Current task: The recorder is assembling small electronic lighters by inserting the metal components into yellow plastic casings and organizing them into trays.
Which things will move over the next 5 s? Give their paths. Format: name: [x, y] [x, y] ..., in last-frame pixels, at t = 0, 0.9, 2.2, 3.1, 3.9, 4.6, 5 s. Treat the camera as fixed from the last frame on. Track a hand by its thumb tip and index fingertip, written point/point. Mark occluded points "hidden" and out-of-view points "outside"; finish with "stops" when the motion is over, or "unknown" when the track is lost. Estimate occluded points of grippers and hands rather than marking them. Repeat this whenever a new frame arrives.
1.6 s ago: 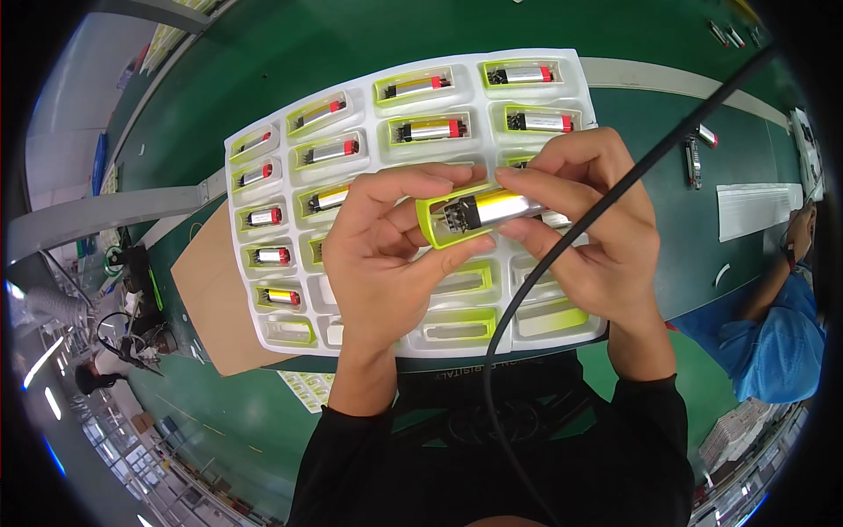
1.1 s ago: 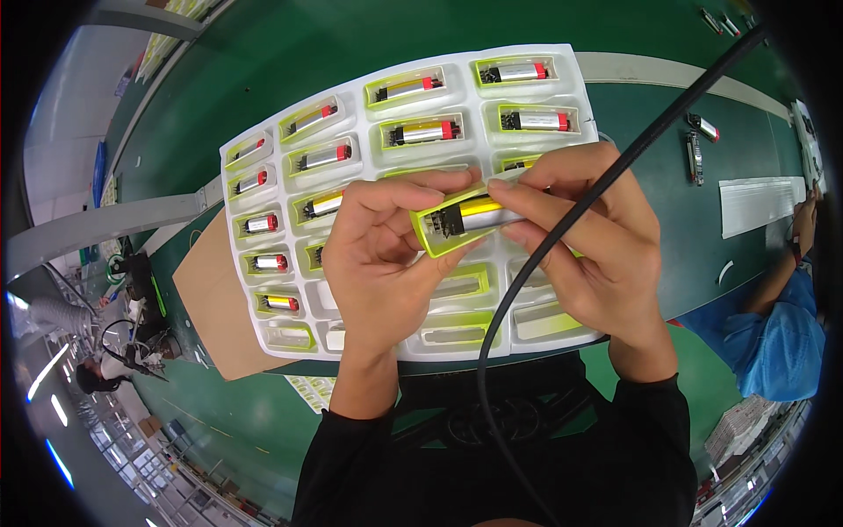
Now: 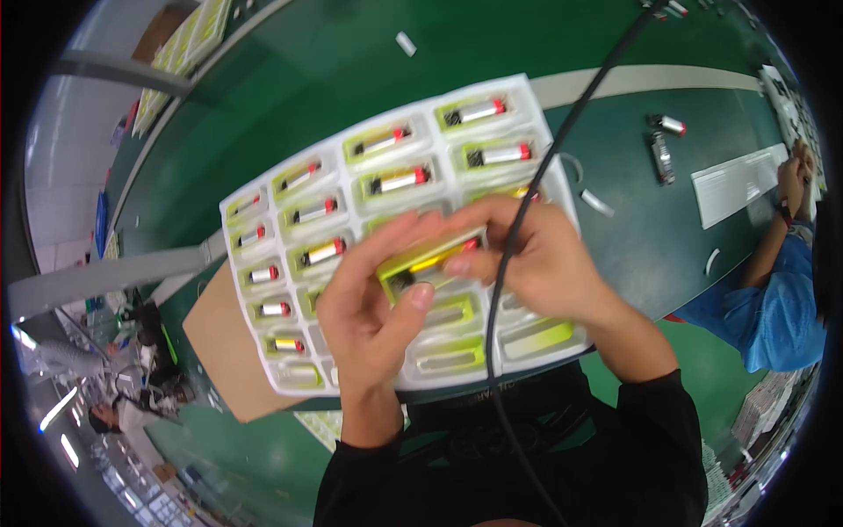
yellow-green plastic casing: [432, 261] [429, 258] [448, 240] [458, 297] [414, 348] [420, 365] [337, 341]
silver component with red cap: [437, 261] hidden hidden hidden [422, 338] [431, 354] [384, 341]
left hand: [431, 279]/[407, 221] [422, 280]/[413, 267] [428, 255]/[416, 222] [444, 305]/[435, 275] [427, 380]/[387, 328] [390, 371]/[410, 338] [351, 361]/[318, 341]
right hand: [448, 265]/[451, 232] [460, 272]/[436, 214] [462, 250]/[459, 216] [481, 310]/[462, 270] [435, 352]/[413, 309] [465, 437]/[453, 382] [513, 315]/[507, 278]

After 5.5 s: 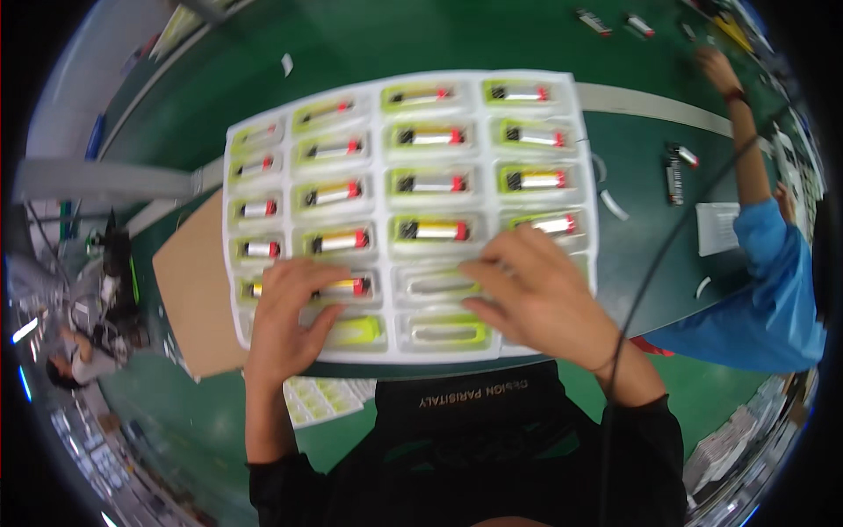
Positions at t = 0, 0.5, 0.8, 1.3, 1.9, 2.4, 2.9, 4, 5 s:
yellow-green plastic casing: [336, 286] [319, 287] stops
silver component with red cap: [340, 286] [322, 287] stops
yellow-green plastic casing: [440, 282] [415, 327] [440, 259] [464, 197] [418, 217] [426, 202] [466, 222] [443, 228] [450, 228]
silver component with red cap: [594, 22] [594, 22] [594, 22] [530, 11] [527, 146] [507, 178] [481, 211] [455, 218] hidden
left hand: [335, 309]/[340, 278] [391, 345]/[389, 306] [428, 319]/[410, 232] [442, 237]/[433, 173] [433, 250]/[403, 169] [442, 228]/[408, 167] [468, 245]/[446, 181] [468, 251]/[430, 190] [437, 235]/[432, 209]
right hand: [484, 302]/[486, 278] [454, 316]/[454, 305] [571, 49]/[575, 49] [541, 28]/[540, 24] [533, 173]/[492, 154] [515, 217]/[503, 173] [513, 233]/[512, 189] [497, 230]/[509, 190] [478, 236]/[481, 196]

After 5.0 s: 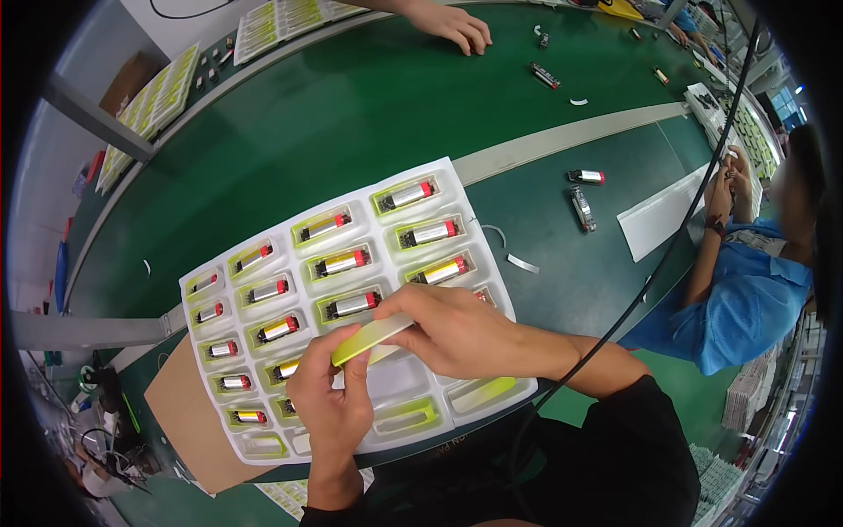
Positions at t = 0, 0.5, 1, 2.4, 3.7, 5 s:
yellow-green plastic casing: [373, 339] [362, 329] [365, 384] [395, 409] [394, 380] [394, 380]
yellow-green plastic casing: [461, 353] [461, 353] [461, 353] hidden [476, 347] [322, 373]
silver component with red cap: [544, 75] [544, 75] [544, 75] [544, 75] [471, 237] [406, 354]
left hand: [360, 351]/[350, 331] [355, 352]/[341, 331] [354, 404]/[342, 383] [366, 407]/[333, 380] [464, 364]/[470, 335] [360, 346]/[334, 340]
right hand: [391, 345]/[381, 314] [389, 350]/[384, 323] [446, 314]/[436, 279] [412, 461]/[397, 426] [477, 222]/[434, 218] [440, 351]/[406, 317]

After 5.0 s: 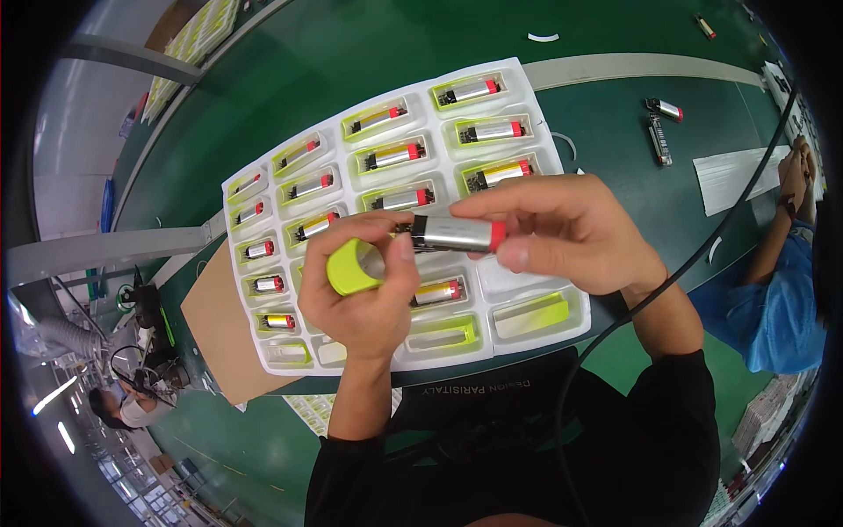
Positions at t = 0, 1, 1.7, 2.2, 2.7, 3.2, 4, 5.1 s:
yellow-green plastic casing: [356, 266] [339, 277] [463, 258] [468, 254] [477, 250] [467, 309] [535, 268] [577, 257]
silver component with red cap: [454, 233] [449, 242] [474, 262] [470, 255] hidden hidden hidden [572, 277]
silver component with red cap: hidden hidden hidden hidden outside outside outside [395, 285]
left hand: [405, 239]/[374, 226] [402, 266]/[364, 233] [451, 295]/[431, 237] [453, 286]/[444, 235] [446, 266]/[444, 235] [459, 314]/[457, 285] [442, 203]/[429, 168] [328, 285]/[337, 251]
right hand: [496, 251]/[461, 207] [489, 277]/[466, 212] [516, 276]/[500, 235] [496, 250]/[482, 209] [489, 258]/[482, 230] [501, 314]/[498, 280] [555, 276]/[548, 256] [577, 255]/[546, 249]

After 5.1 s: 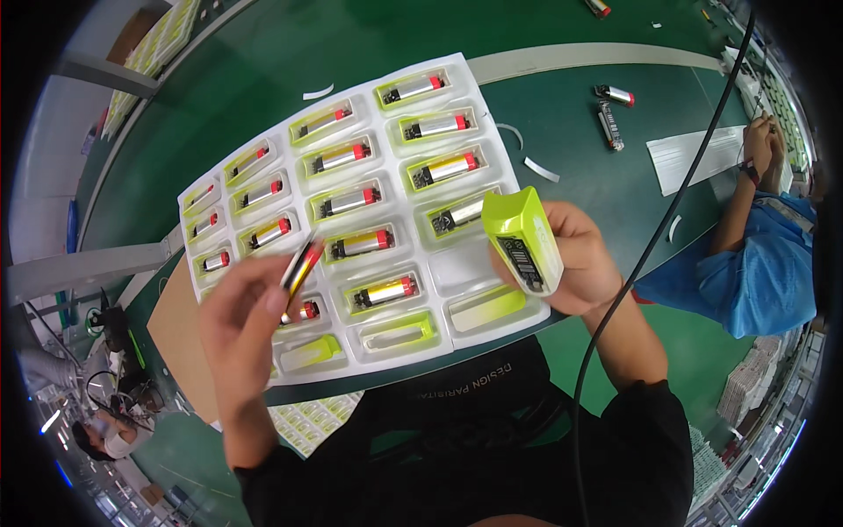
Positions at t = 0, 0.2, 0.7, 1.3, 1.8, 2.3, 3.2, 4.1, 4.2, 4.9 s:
yellow-green plastic casing: [522, 241] [511, 248] [511, 219] [464, 261] stops
silver component with red cap: [522, 263] [516, 270] [493, 217] [476, 256] stops
yellow-green plastic casing: [248, 369] [248, 369] [248, 369] [248, 369] [252, 369] [231, 386] [267, 318] [282, 290] [275, 288] [378, 285]
silver component with red cap: [302, 267] [251, 328] [284, 343] [324, 359] [430, 281] [362, 256] [342, 324] [354, 294] [381, 268] [374, 295]
left hand: [280, 292]/[286, 258] [262, 349]/[263, 302] [285, 354]/[279, 306] [372, 359]/[330, 331] [255, 381]/[242, 359] [256, 387]/[211, 356] [354, 304]/[285, 282] [351, 294]/[312, 258] [320, 300]/[305, 246] [394, 312]/[354, 258]
right hand: [525, 241]/[493, 238] [514, 253]/[491, 262] [523, 238]/[494, 240] [478, 290]/[462, 251] [439, 294]/[419, 270] [395, 244]/[372, 235] [400, 294]/[369, 287] [426, 285]/[389, 257] [433, 258]/[397, 239] [425, 294]/[392, 259]

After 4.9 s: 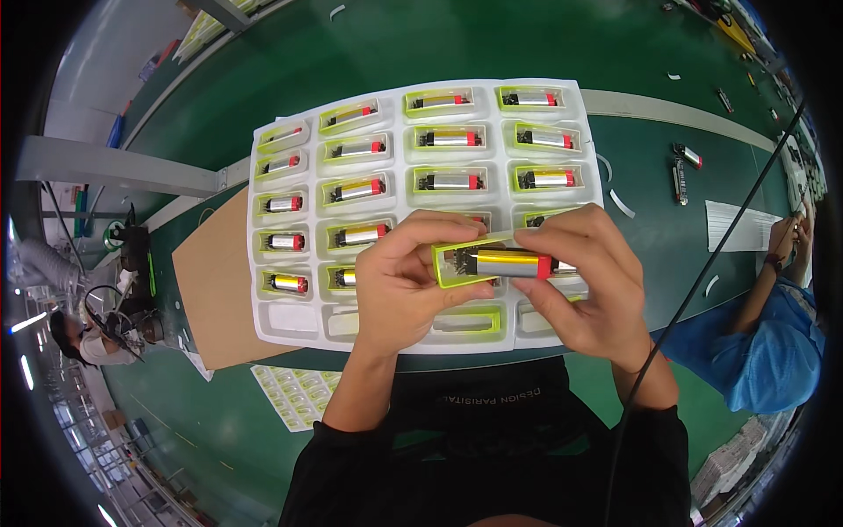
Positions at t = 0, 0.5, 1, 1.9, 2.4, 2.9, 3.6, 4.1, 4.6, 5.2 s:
yellow-green plastic casing: [490, 260] [483, 256] [487, 242] [534, 271] [422, 381] [285, 323] stops
silver component with red cap: [503, 263] [488, 255] [488, 238] hidden hidden [286, 322] stops
yellow-green plastic casing: [344, 323] [344, 323] [344, 323] [344, 323] [344, 323] [344, 323] [372, 325] [419, 383] [434, 310] [419, 294]
silver component with red cap: [724, 100] [724, 100] [724, 100] [724, 100] hidden hidden [673, 70] [614, 168] [639, 331] [561, 274]
left hand: [486, 293]/[469, 229] [488, 292]/[475, 229] [482, 278]/[470, 217] [477, 282]/[475, 254] [429, 375]/[433, 343] [272, 327]/[264, 311] [381, 344]/[383, 313] [399, 381]/[410, 331] [490, 319]/[483, 264] [477, 300]/[471, 256]
right hand: [526, 281]/[520, 237] [528, 276]/[516, 237] [508, 251]/[506, 213] [514, 286]/[520, 253] [472, 374]/[467, 343] [578, 228]/[574, 198] [667, 73]/[670, 69] [586, 161]/[541, 144] [528, 319]/[512, 263] [519, 305]/[511, 250]

